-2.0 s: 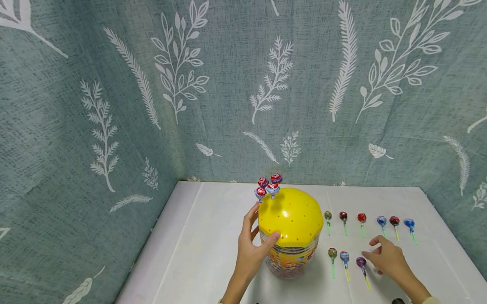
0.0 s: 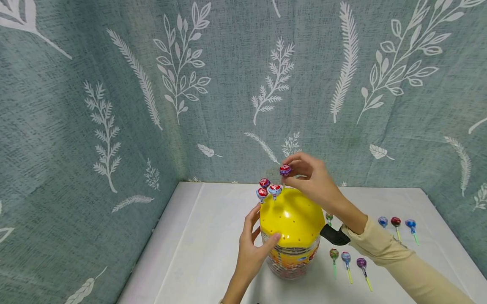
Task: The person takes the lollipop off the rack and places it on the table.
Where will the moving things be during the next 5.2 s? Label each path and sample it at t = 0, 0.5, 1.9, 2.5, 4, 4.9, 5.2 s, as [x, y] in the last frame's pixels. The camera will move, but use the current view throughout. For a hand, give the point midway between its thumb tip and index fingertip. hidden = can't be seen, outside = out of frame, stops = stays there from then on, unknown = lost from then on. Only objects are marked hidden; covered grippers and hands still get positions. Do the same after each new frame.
purple-wrapped lollipop: [285, 171] [315, 178] [371, 242] [379, 263] [383, 265] stops
right hand: [276, 172] [305, 179] [359, 237] [370, 261] [312, 200] [268, 192] [268, 188]

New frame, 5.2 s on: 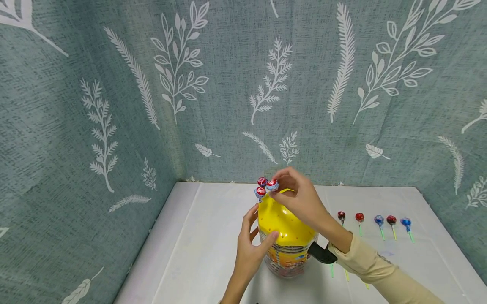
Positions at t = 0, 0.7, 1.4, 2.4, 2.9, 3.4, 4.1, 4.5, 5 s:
blue and red wrapped lollipop: [272, 187] [314, 187] [356, 210] [383, 243] [391, 261] [394, 264] stops
right hand: [266, 187] [306, 188] [345, 209] [372, 239] [382, 258] [379, 244] [310, 192] [276, 180] [257, 182]

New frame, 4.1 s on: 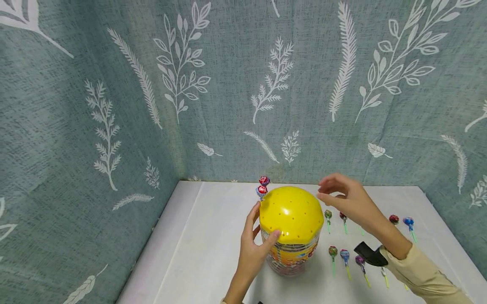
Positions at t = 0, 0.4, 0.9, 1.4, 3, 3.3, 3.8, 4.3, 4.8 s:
purple-wrapped lollipop: [264, 182] [264, 182] [265, 181] [268, 172] [396, 234] [405, 244] [408, 254] [412, 264] [412, 264]
right hand: [311, 191] [277, 179] [258, 181] [260, 174] [381, 230] [391, 239] unknown

